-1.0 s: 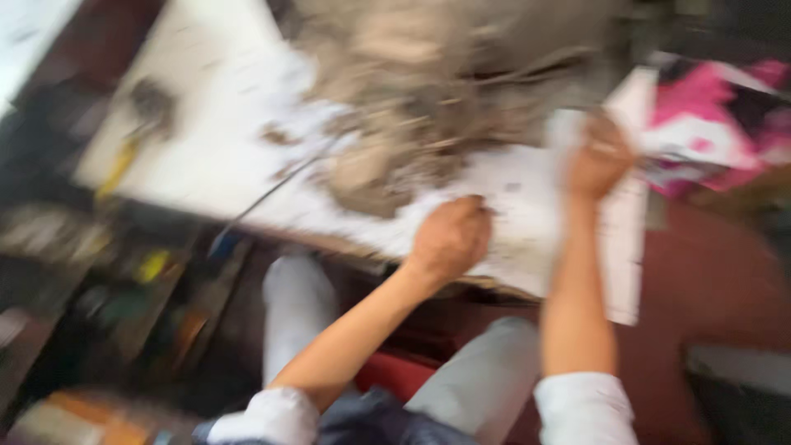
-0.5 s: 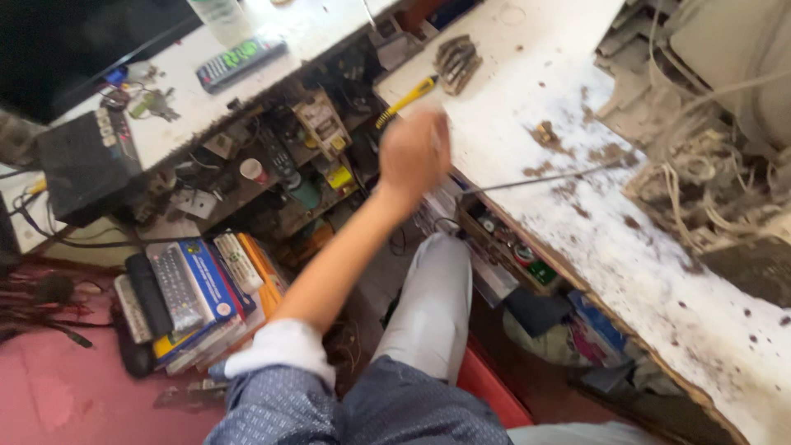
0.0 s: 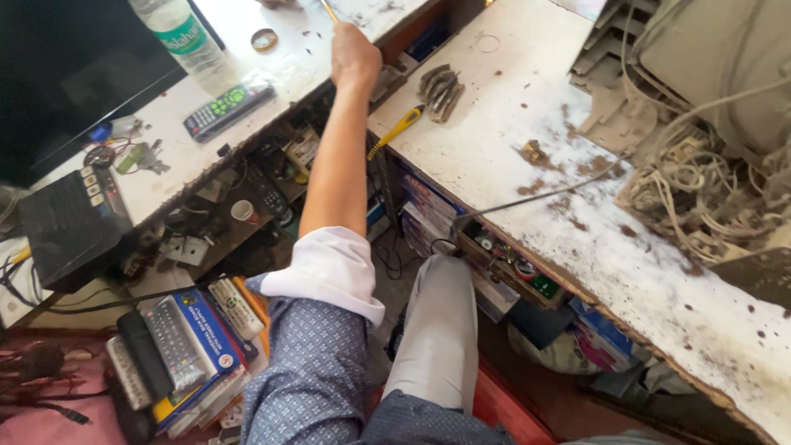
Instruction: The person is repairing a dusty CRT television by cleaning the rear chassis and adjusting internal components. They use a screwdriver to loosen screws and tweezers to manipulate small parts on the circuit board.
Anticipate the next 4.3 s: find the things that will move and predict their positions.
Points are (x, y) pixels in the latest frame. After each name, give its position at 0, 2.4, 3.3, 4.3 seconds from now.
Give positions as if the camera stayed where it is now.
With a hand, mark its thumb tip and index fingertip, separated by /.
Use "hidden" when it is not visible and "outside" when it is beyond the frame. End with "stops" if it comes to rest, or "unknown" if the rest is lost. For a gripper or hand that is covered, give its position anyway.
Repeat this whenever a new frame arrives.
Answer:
green-handled screwdriver with yellow sleeve: (332, 17) outside outside outside
right hand: (634, 403)/(632, 408) outside outside outside

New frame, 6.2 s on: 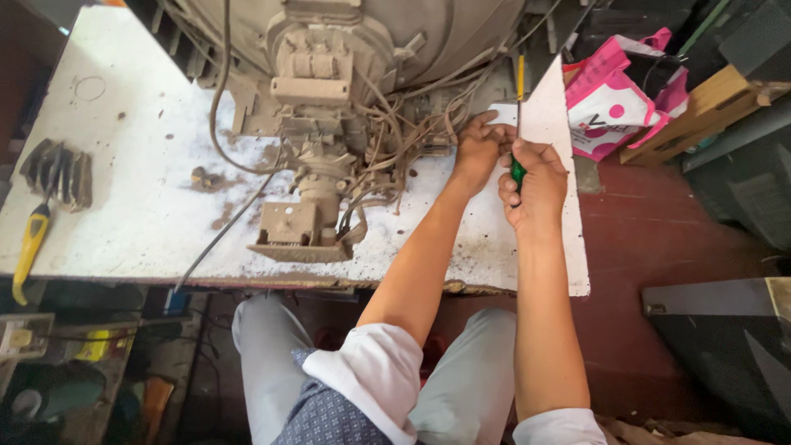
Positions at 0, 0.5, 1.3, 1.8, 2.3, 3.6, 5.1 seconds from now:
green-handled screwdriver with yellow sleeve: (519, 114) (516, 118) (535, 108) (523, 115) (524, 109) (510, 93) (518, 90)
left hand: (503, 128)/(499, 108) (500, 131)/(497, 113) (505, 64)/(521, 40) (533, 58)/(538, 43) (531, 67)/(536, 56) (588, 1)/outside (578, 64)/(575, 45)
right hand: (520, 142)/(522, 150) (508, 156)/(510, 157) (549, 144)/(543, 150) (534, 147)/(522, 143) (533, 147)/(524, 154) (508, 168)/(503, 169) (511, 169)/(508, 167)

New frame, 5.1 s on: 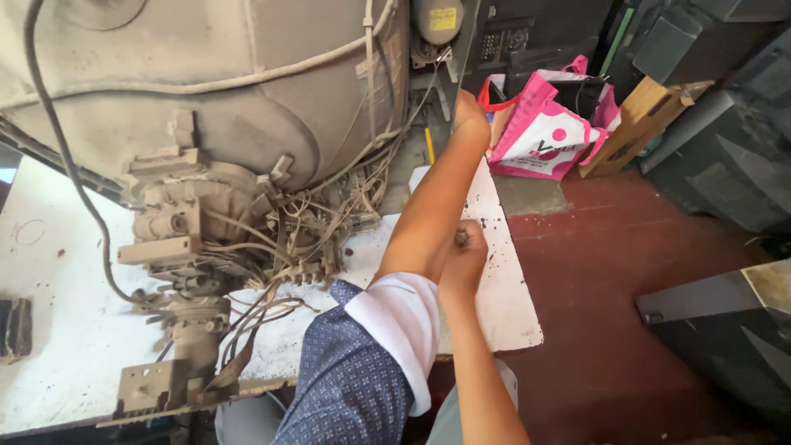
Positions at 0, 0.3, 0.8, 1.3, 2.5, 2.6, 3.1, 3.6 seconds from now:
green-handled screwdriver with yellow sleeve: (431, 155) (445, 167) (440, 176) (433, 177) (440, 180) stops
left hand: (489, 115)/(483, 99) (504, 135)/(504, 123) (450, 166)/(449, 178) (435, 165)/(436, 174) (440, 152)/(440, 158) (436, 151)/(443, 154) (432, 156)/(440, 154) (431, 149)/(439, 148)
right hand: (443, 227)/(442, 226) (463, 223)/(464, 223) (439, 233)/(447, 233) (433, 237)/(445, 236) (445, 233)/(452, 220) (448, 228)/(454, 225) (461, 228)/(444, 232) (449, 225)/(450, 224)

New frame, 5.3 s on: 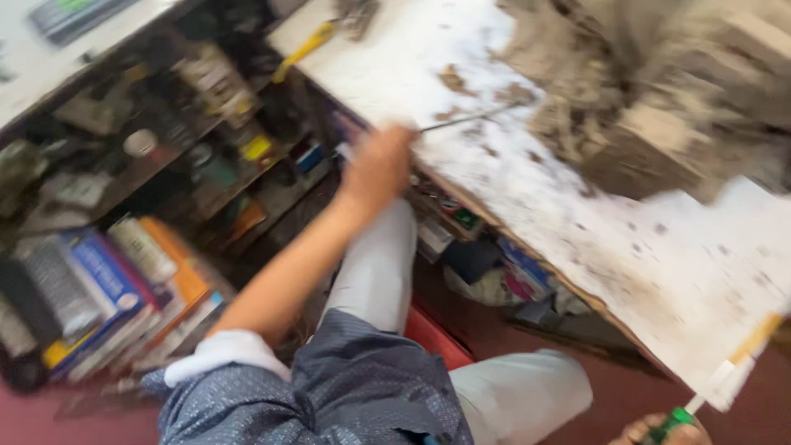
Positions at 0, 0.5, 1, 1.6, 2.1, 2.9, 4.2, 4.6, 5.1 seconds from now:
green-handled screwdriver with yellow sleeve: hidden hidden (760, 322) outside (739, 293) stops
dusty main circuit board: (587, 105) (587, 105) (587, 105) (588, 146) (577, 145) (569, 138) (602, 149) (584, 162) (540, 177)
small wired circuit board: hidden hidden hidden hidden hidden (753, 220) (706, 286) stops
left hand: (402, 147)/(410, 140) outside (289, 43)/(288, 36) (526, 153)/(532, 107) (504, 164)/(510, 120) (493, 164)/(503, 138) (522, 125)/(518, 124) (494, 153)/(494, 151) (456, 163)/(453, 162)
right hand: (683, 421)/(674, 412) (707, 423)/(701, 419) (716, 365)/(730, 367) (728, 241)/(723, 237) outside (716, 223)/(703, 225) (683, 164)/(668, 164) (647, 215)/(632, 222) (596, 243)/(591, 273)

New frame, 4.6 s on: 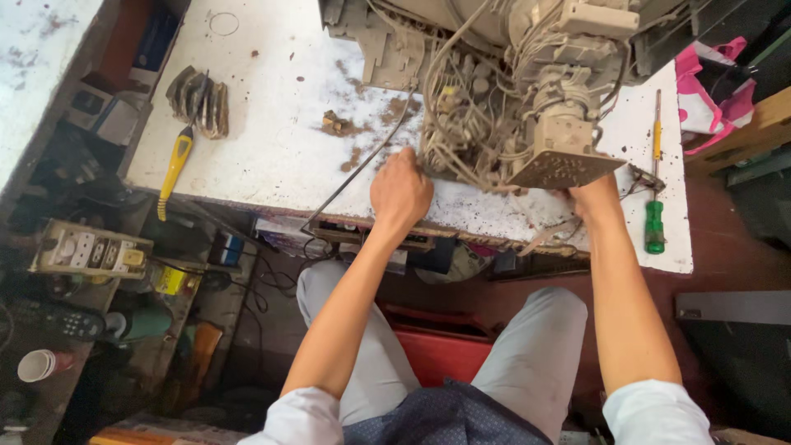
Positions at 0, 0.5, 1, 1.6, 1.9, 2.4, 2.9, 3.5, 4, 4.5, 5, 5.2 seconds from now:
dusty main circuit board: (488, 130) (467, 164) (476, 178) (470, 166) (472, 160) stops
black power cord: (361, 169) (361, 169) (361, 169) (361, 169) (377, 149) (410, 106) (415, 89) (413, 102) (401, 128) (397, 133) (390, 149) (387, 150)
left hand: (415, 167)/(412, 164) (389, 195)/(384, 194) (406, 229)/(401, 232) (404, 228)/(395, 235) (367, 179)/(361, 178) (395, 117)/(393, 112) (417, 104)/(404, 98) (401, 119)/(399, 119) (413, 65)/(415, 63) (416, 72)/(415, 65) (419, 67)/(418, 61) (421, 64)/(421, 43)
right hand: (562, 150)/(552, 160) (539, 196)/(548, 220) (554, 199)/(566, 218) (597, 220)/(598, 223) (599, 226)/(600, 224) (635, 266)/(631, 266) (629, 268)/(627, 268) (632, 277)/(635, 276) (641, 292)/(644, 290) (638, 299)/(643, 300) (643, 310)/(648, 310) (636, 302)/(639, 302)

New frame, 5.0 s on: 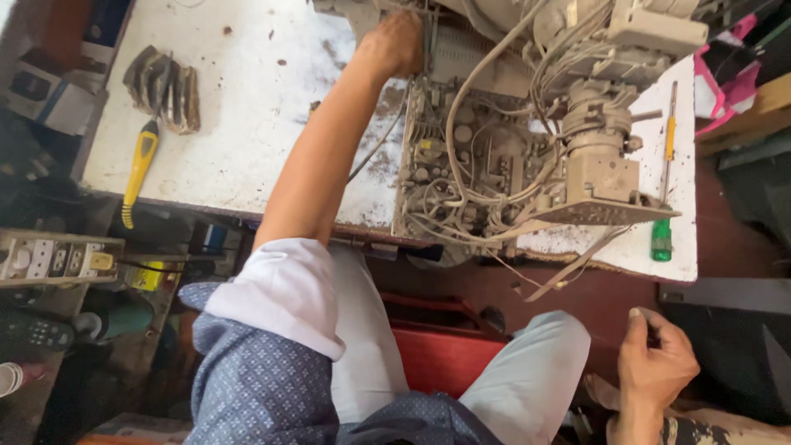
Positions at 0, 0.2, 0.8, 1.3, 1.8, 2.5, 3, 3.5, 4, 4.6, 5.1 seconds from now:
black power cord: (381, 142) (378, 144) (376, 154) (381, 156) (394, 147) (376, 239) (378, 210) (364, 200) (365, 200) (362, 202) (364, 190)
left hand: (414, 50)/(412, 41) (416, 47)/(416, 22) (421, 51)/(412, 54) (415, 28)/(413, 34) (422, 40)/(419, 42) (432, 43)/(424, 35) (433, 47)/(423, 44) (429, 47)/(419, 49) (429, 46)/(421, 51) (431, 49)/(428, 60) (430, 45)/(424, 48)
right hand: (638, 317)/(642, 316) (631, 309)/(634, 307) (615, 296)/(619, 297) (596, 285)/(602, 283) (349, 227)/(346, 212) (395, 174)/(408, 148) (396, 105)/(386, 114) (406, 89)/(394, 91) (408, 105)/(400, 100) (406, 107)/(397, 104) (409, 90)/(402, 100)

